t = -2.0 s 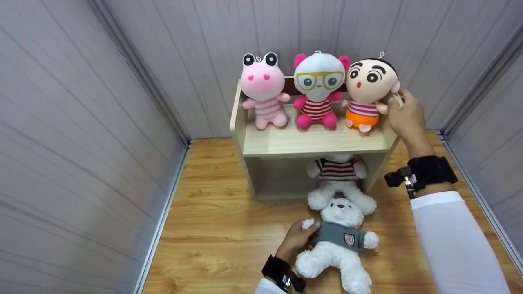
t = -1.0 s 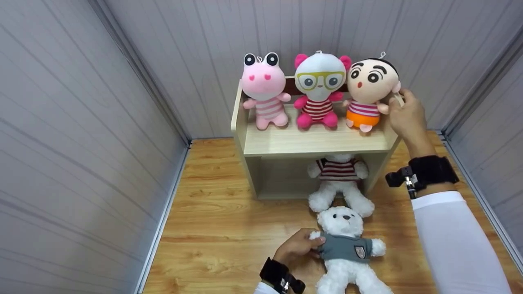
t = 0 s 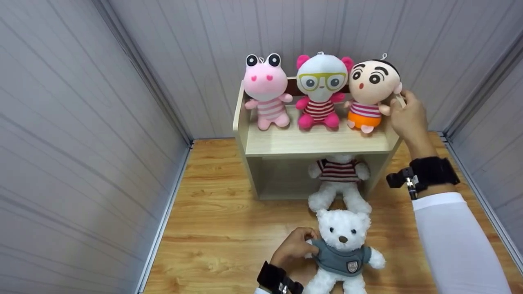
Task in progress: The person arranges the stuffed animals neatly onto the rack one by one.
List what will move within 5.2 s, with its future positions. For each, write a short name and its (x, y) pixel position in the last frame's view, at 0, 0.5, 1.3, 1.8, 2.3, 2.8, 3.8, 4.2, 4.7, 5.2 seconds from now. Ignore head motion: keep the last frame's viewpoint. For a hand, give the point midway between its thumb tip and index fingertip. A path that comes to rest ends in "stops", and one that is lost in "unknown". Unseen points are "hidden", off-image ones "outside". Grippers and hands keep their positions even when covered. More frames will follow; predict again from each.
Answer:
white teddy bear in gray shirt: (341, 258) (337, 256) (324, 248) (318, 243) (312, 239) (308, 236) (293, 217) (288, 208) (288, 199) (287, 193)
left hand: (314, 247) (310, 246) (296, 239) (290, 236) (284, 231) (278, 227) (268, 212) (264, 205) (265, 198) (265, 192)

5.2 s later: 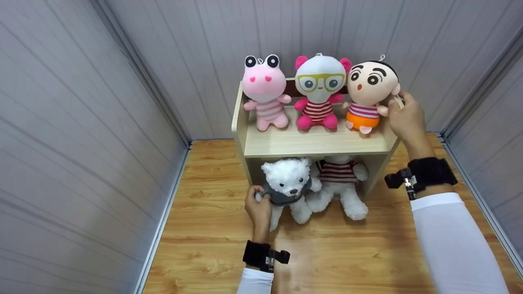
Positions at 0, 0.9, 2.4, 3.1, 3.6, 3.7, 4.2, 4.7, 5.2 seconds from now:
white teddy bear in gray shirt: (286, 194) (282, 186) (282, 179) (282, 177) (282, 174) (282, 174) (281, 172) stops
left hand: (264, 193) (265, 187) (265, 180) (265, 178) (265, 176) stops

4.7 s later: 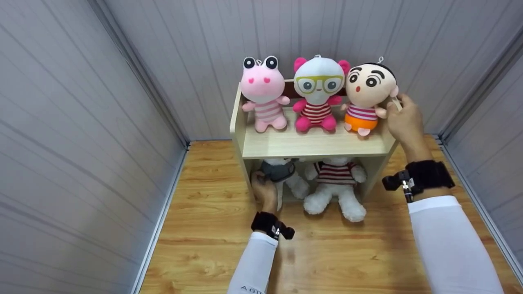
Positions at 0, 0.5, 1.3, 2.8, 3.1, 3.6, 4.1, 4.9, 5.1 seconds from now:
left hand: (264, 175) (264, 174) (267, 169) (273, 161) (276, 158) (237, 142) stops

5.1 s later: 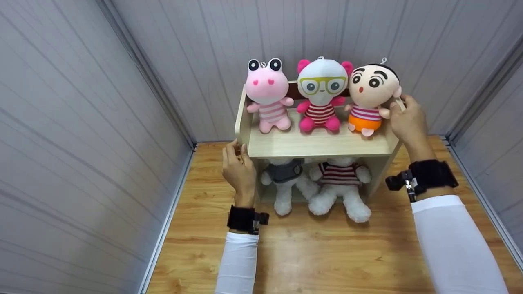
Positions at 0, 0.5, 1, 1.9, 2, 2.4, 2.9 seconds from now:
right hand: (393, 95) (393, 95) (393, 95) (396, 106) (396, 107) (396, 116) (388, 145)

